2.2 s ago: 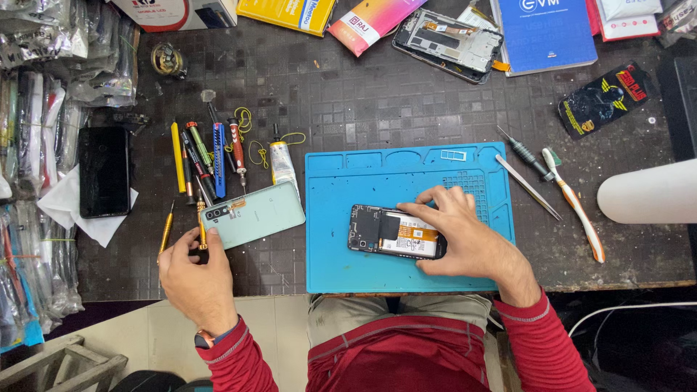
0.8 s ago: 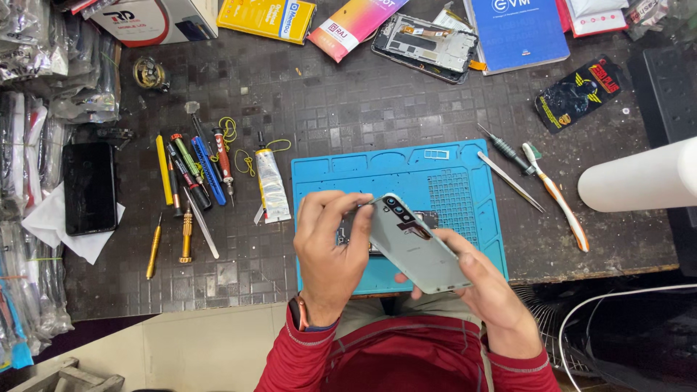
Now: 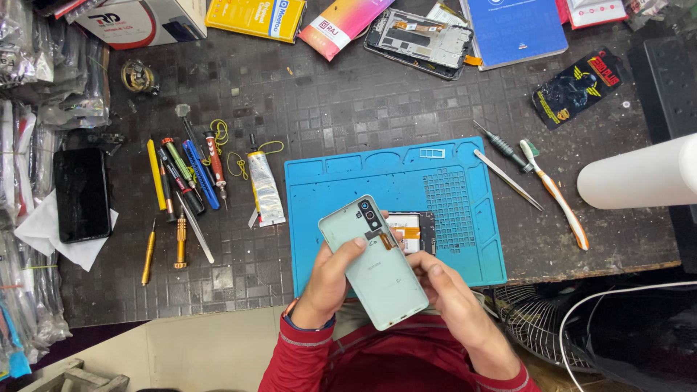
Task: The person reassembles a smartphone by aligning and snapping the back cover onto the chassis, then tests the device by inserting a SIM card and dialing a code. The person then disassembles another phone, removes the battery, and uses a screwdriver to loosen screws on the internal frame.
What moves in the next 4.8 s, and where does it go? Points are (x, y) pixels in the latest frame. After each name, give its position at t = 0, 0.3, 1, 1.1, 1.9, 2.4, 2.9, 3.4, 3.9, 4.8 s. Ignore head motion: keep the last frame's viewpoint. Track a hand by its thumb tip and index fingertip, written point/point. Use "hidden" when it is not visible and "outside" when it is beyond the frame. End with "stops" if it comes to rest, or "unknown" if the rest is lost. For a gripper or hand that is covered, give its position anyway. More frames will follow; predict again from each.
mint green phone back cover: (374, 262) (354, 254) (387, 273) (400, 264) (389, 260) (379, 259) (373, 259) (371, 260) (371, 259) (376, 263)
white plastic bottle: (645, 175) (645, 175) (645, 175) (645, 175) (645, 175) (645, 175) (686, 136) (673, 130) stops
left hand: (362, 238)/(385, 219) (338, 243)/(370, 210) (354, 249)/(372, 227) (328, 241)/(350, 224) (381, 252)/(413, 204) (366, 258)/(393, 189) (359, 259)/(383, 187) (354, 260)/(378, 188) (353, 263)/(381, 190) (367, 263)/(392, 196)
right hand: (435, 260)/(396, 268) (436, 259)/(415, 257) (412, 278)/(403, 283) (423, 271)/(412, 274) (440, 278)/(426, 268) (605, 218)/(676, 212) (620, 179)/(658, 168) (566, 223)/(582, 219) (586, 239)/(594, 235) (423, 299)/(436, 285)

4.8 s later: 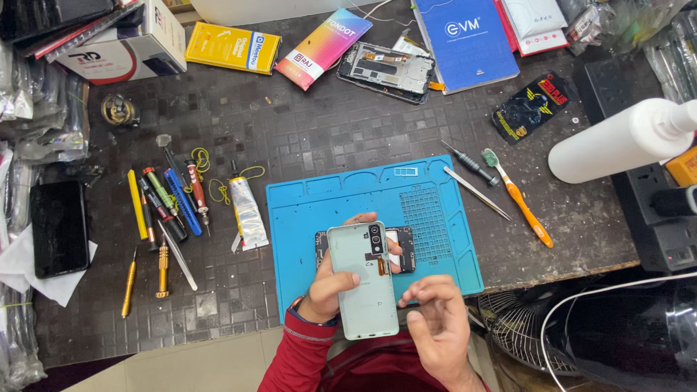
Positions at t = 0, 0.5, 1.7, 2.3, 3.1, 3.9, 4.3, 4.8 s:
mint green phone back cover: (363, 280) (359, 279) (356, 271) (318, 264) (319, 276) (334, 273) stops
left hand: (354, 279)/(374, 214) (356, 275)/(368, 212) (349, 265)/(357, 218) (291, 242)/(294, 229) (290, 247)/(293, 242) (313, 240)/(325, 235) (311, 240)/(323, 233) (307, 241)/(320, 234)
right hand: (410, 313)/(421, 298) (397, 311)/(402, 290) (395, 306)/(390, 313) (380, 327)/(376, 317) (449, 295)/(445, 294) (447, 290)/(443, 289) (440, 271)/(436, 267) (317, 137)/(313, 114)

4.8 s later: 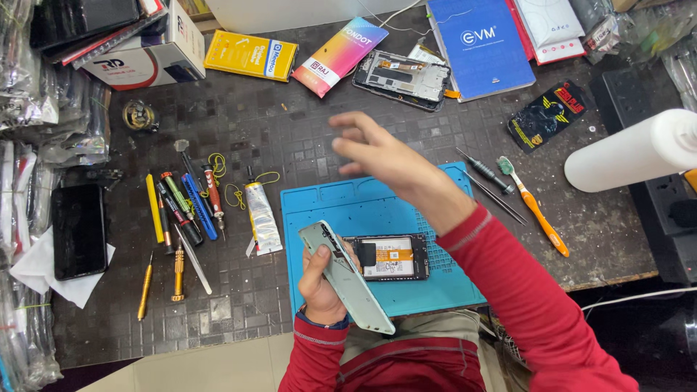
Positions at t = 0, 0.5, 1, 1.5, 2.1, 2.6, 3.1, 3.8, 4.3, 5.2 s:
mint green phone back cover: (347, 278) (351, 278) (351, 279) (368, 286) (384, 296) (390, 315) (389, 309) (387, 308) (388, 298) (392, 296)
white plastic bottle: (639, 151) (639, 151) (639, 151) (639, 151) (639, 151) (639, 151) (652, 160) (669, 159) (572, 186) (572, 186)
flat pink multicoloured box: (340, 57) (342, 47) (388, 23) (381, 41) stops
left hand: (324, 247)/(336, 240) (327, 246)/(338, 237) (329, 247)/(339, 238) (349, 252)/(354, 231) (368, 265)/(378, 248) (382, 283)/(401, 271) (378, 278)/(401, 256) (378, 277)/(396, 250) (366, 277)/(376, 263) (363, 276)/(369, 266)
right hand: (337, 145)/(333, 122) (325, 70)/(333, 56) (352, 49)/(370, 22) (381, 110)/(372, 113) (528, 245)/(549, 223) (564, 209)/(639, 201) (593, 183)/(684, 171) (602, 184)/(684, 172) (432, 305)/(425, 282) (419, 302)/(415, 291)

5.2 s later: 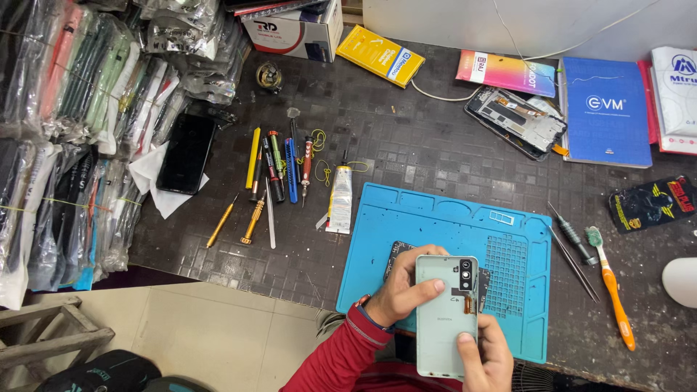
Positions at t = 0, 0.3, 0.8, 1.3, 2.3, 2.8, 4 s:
mint green phone back cover: (446, 316) (448, 318) (450, 323) (453, 324) (457, 328) (460, 326) (472, 326)
left hand: (438, 286)/(443, 279) (441, 287)/(447, 280) (445, 291)/(448, 285) (450, 292)/(450, 285) (453, 304)/(451, 298) (460, 306)/(459, 298) (455, 298)/(452, 284)
right hand: (463, 333)/(461, 321) (463, 337)/(459, 324) (465, 341)/(462, 328) (467, 344)/(463, 334) (488, 317)/(506, 303) (488, 310)/(504, 298) (522, 340)/(464, 313)

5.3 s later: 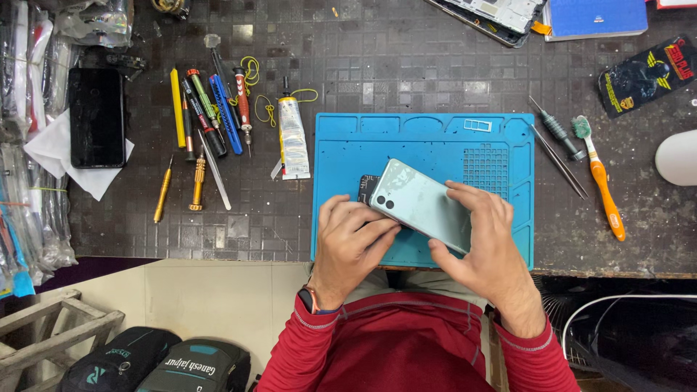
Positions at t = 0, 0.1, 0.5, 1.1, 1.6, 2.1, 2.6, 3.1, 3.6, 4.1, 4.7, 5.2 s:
mint green phone back cover: (427, 206) (427, 204) (426, 197) (427, 189) stops
left hand: (394, 230)/(393, 222) (392, 230)/(392, 220) (386, 227)/(392, 215) (380, 227)/(391, 213) (381, 224)/(384, 206) (371, 230)/(380, 214) (371, 234)/(387, 216) (378, 236)/(385, 218) (378, 244)/(384, 215) (377, 241)/(380, 216) (379, 242)/(384, 216) (381, 248)/(384, 218)
right hand: (432, 242)/(452, 192) (431, 238)/(452, 189) (429, 229)/(445, 185) (401, 226)/(399, 213) (399, 235)/(398, 220) (403, 237)/(401, 216) stops

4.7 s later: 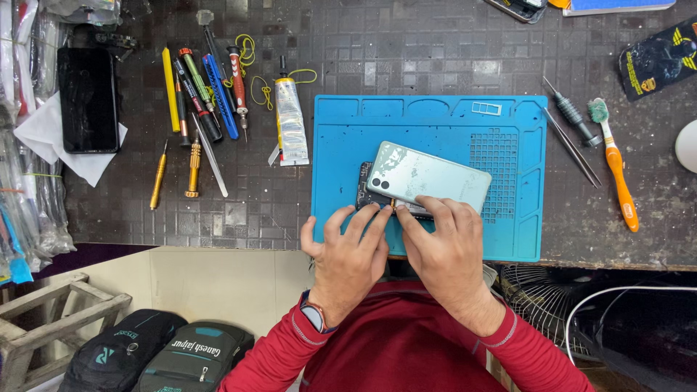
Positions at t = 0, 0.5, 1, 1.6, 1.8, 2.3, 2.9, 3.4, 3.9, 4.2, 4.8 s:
mint green phone back cover: (428, 180) (428, 181) (430, 179) (430, 179) (430, 180) (431, 181) (431, 181) (429, 182) (423, 192) (418, 195) (417, 194)
left hand: (380, 233)/(387, 207) (383, 240)/(386, 209) (383, 236)/(381, 208) (384, 236)/(386, 207) (385, 236)/(388, 208) (387, 233)/(387, 206) (386, 232)/(387, 210) (385, 232)/(388, 209) (361, 225)/(347, 200) (357, 221)/(340, 195) (362, 222)/(353, 198)

